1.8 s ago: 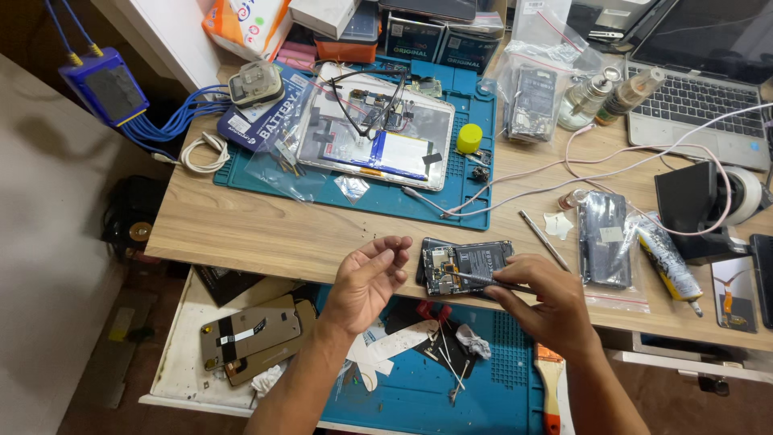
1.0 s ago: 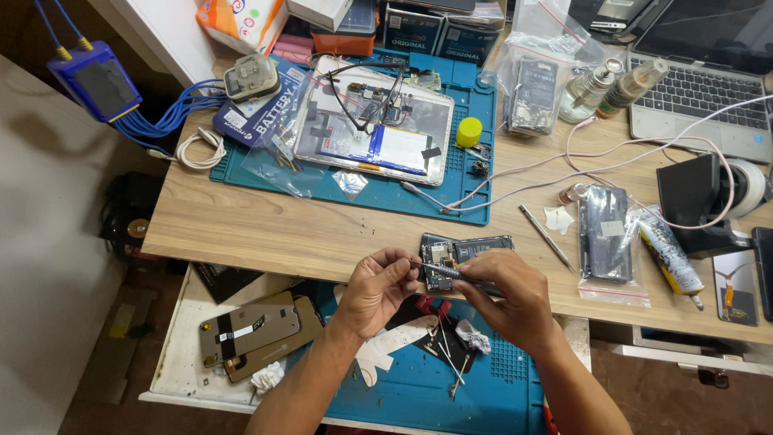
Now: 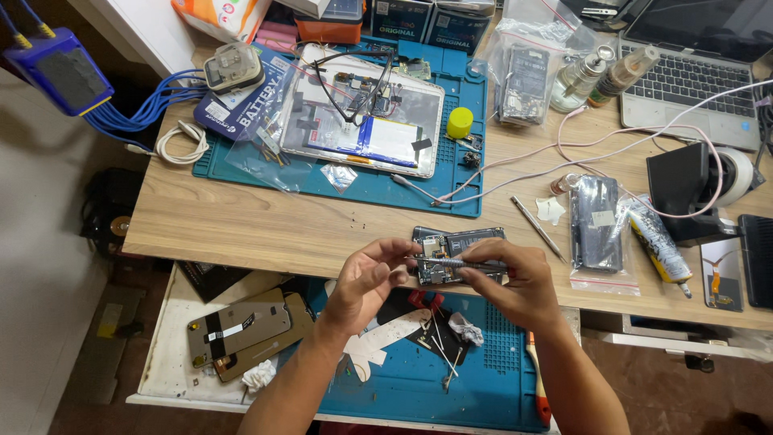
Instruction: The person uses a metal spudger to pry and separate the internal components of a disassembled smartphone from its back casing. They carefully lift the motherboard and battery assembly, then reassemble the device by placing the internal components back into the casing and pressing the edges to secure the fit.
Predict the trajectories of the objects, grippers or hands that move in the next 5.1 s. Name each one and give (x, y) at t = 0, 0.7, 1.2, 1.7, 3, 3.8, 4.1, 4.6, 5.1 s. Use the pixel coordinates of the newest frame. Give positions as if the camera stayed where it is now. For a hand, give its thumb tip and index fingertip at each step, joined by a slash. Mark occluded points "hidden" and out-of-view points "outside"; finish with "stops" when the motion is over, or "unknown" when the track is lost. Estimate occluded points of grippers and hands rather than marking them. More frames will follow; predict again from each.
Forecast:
opened smartphone with exposed motherboard and battery: (461, 256) (456, 257) (451, 257) (442, 264) (450, 264) stops
slim metal screwdriver-like spudger with red cap: (460, 263) (458, 250) (449, 246) hidden (434, 237) (432, 238) (434, 240) (428, 238) hidden
left hand: (389, 272)/(409, 250) (423, 288)/(421, 268) stops
right hand: (459, 278)/(463, 266) (455, 260)/(455, 259) (445, 257)/(451, 255) (426, 258)/(435, 250) (432, 257)/(443, 241) (439, 251)/(434, 241) (442, 252)/(447, 242) (436, 248)/(445, 245) (435, 250)/(433, 240)

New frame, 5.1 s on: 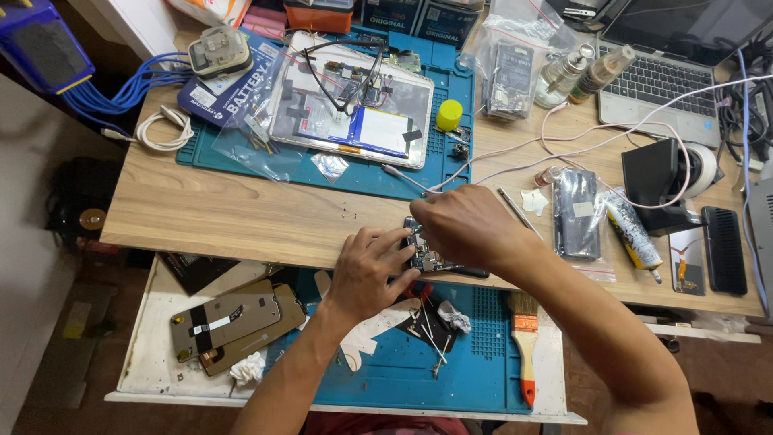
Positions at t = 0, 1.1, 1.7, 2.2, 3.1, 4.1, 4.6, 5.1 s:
opened smartphone with exposed motherboard and battery: (443, 255) (451, 250) (449, 248) (451, 248) (448, 251) (452, 248) (459, 239) (430, 285)
left hand: (419, 276)/(415, 258) (421, 277)/(415, 257) (418, 276)/(414, 257) (423, 278)/(412, 245) (401, 252)/(402, 250) (379, 240)/(369, 222) (384, 253)/(371, 222) (435, 296)/(441, 282)
right hand: (430, 236)/(428, 227) (454, 250)/(450, 245) (446, 246)/(445, 242) (452, 245)/(448, 242) (439, 255)/(435, 247) (470, 282)/(461, 232) (464, 279)/(470, 221) (438, 316)/(460, 252)

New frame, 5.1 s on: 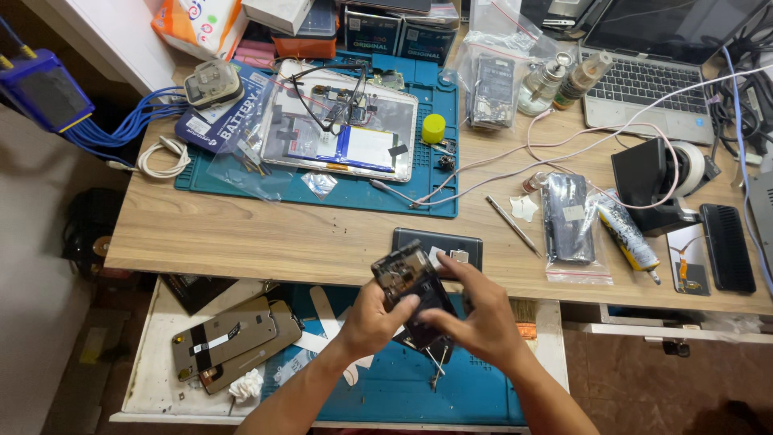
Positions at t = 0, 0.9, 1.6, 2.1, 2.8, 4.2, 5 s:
opened smartphone with exposed motherboard and battery: (414, 294) (439, 311) (432, 314) (427, 312) (410, 303) (439, 262) (437, 251)
slim metal screwdriver-like spudger with red cap: hidden (493, 305) (483, 315) (476, 313) (473, 312) hidden hidden
left hand: (419, 304)/(426, 290) (428, 332)/(445, 314) (439, 327)/(439, 315) (432, 317)/(428, 313) (385, 270)/(386, 271) (394, 269)/(389, 270) (356, 264)/(357, 252)
right hand: (422, 324)/(441, 259) (457, 317)/(457, 309) (445, 324)/(444, 314) (438, 322)/(434, 310) (441, 346)/(436, 284) (459, 298)/(475, 245) (460, 282)/(479, 244)

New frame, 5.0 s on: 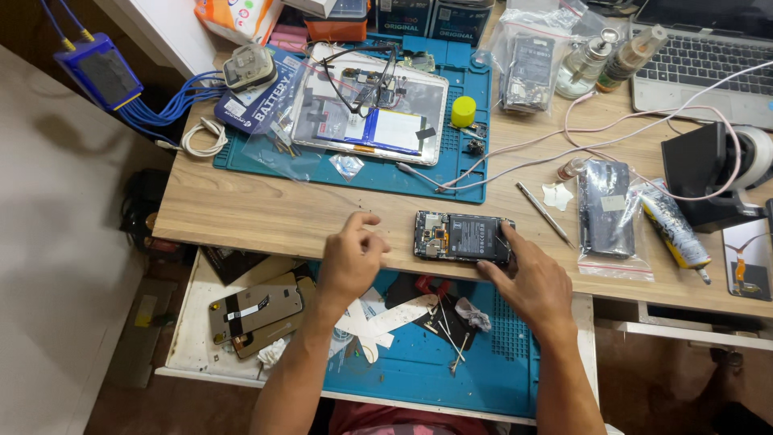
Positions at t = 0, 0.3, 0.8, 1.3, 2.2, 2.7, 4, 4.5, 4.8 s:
opened smartphone with exposed motherboard and battery: (463, 238) (465, 238) (465, 238) (465, 238) (465, 238) (465, 238) (465, 238) (443, 279) (462, 326)
slim metal screwdriver-like spudger with red cap: hidden (528, 253) (517, 267) (469, 286) (471, 286) (475, 289) (483, 232) (506, 262) (538, 288)
left hand: (380, 247)/(382, 236) (377, 245)/(379, 245) (393, 235)/(389, 239) (422, 259)/(429, 267) (426, 262)/(432, 270) (435, 267)/(441, 279) (460, 299)/(458, 290) (454, 301)/(452, 287) (465, 347)/(458, 308)
right hand: (485, 271)/(507, 234) (503, 267)/(526, 234) (492, 281)/(508, 246) (467, 299)/(465, 284) (463, 291)/(457, 281) (473, 295)/(474, 269) (481, 240)/(482, 216) (505, 272)/(507, 246) (535, 302)/(554, 277)

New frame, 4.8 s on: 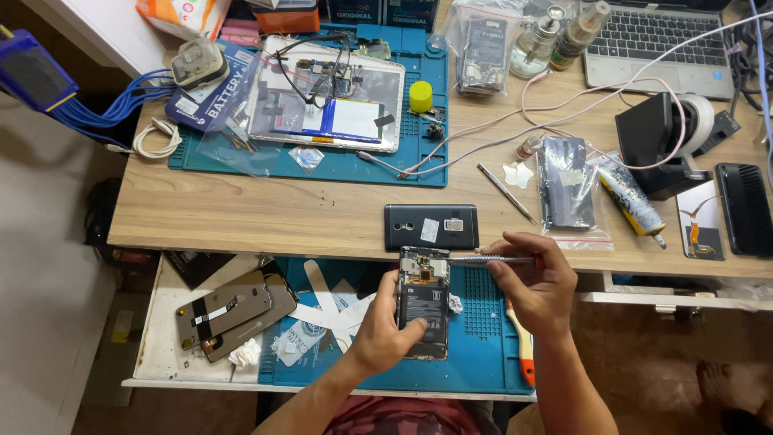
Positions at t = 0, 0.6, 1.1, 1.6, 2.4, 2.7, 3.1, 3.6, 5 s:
opened smartphone with exposed motherboard and battery: (423, 303) (421, 312) (422, 312) (425, 311) (424, 315) (422, 317) (422, 320) stops
slim metal screwdriver-like spudger with red cap: (493, 259) (471, 277) (468, 274) (462, 282) (468, 288) (462, 290) (461, 290) (454, 287) (454, 284)
left hand: (429, 324)/(422, 287) (433, 322)/(411, 269) (432, 324)/(415, 266) (428, 328)/(418, 271) (425, 332)/(415, 274) stops
right hand: (491, 273)/(508, 246) (472, 291)/(486, 269) (463, 289)/(476, 265) (461, 295)/(493, 308) (455, 316)/(470, 285) (457, 303)/(472, 297) (455, 305)/(475, 299) (451, 303)/(476, 302) (454, 302)/(453, 273)

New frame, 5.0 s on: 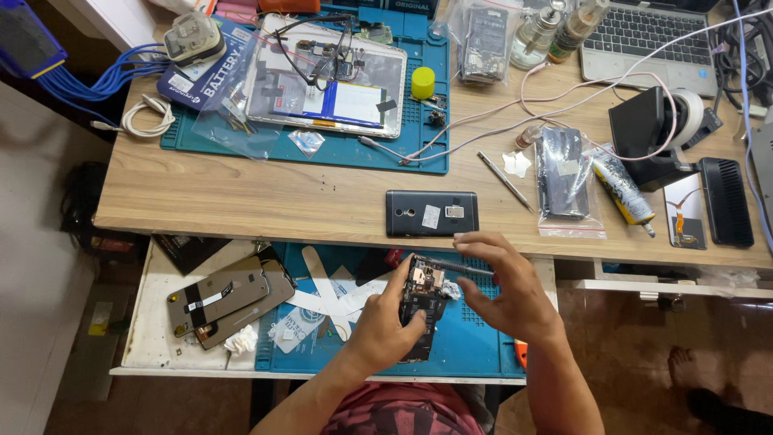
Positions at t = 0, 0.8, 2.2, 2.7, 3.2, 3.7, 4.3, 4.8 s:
opened smartphone with exposed motherboard and battery: (422, 307) (421, 307) (424, 294) (420, 230) (417, 227) (418, 224) (424, 206) (424, 206)
slim metal screwdriver-like spudger with red cap: (461, 267) (464, 262) (479, 259) (487, 245) (498, 242) (497, 242) (487, 242) (456, 258)
left hand: (427, 318)/(412, 262) (429, 314)/(413, 262) (427, 299)/(416, 269) (434, 257)/(403, 233) (452, 262)/(404, 227) (441, 259)/(399, 229) (426, 264)/(408, 227) (411, 257)/(416, 257)
right hand: (460, 286)/(461, 256) (457, 281)/(461, 250) (477, 276)/(483, 262) (501, 246)/(501, 242) (506, 243)/(506, 239) (506, 244)/(508, 241) (501, 248)/(503, 246) (458, 265)/(464, 262)

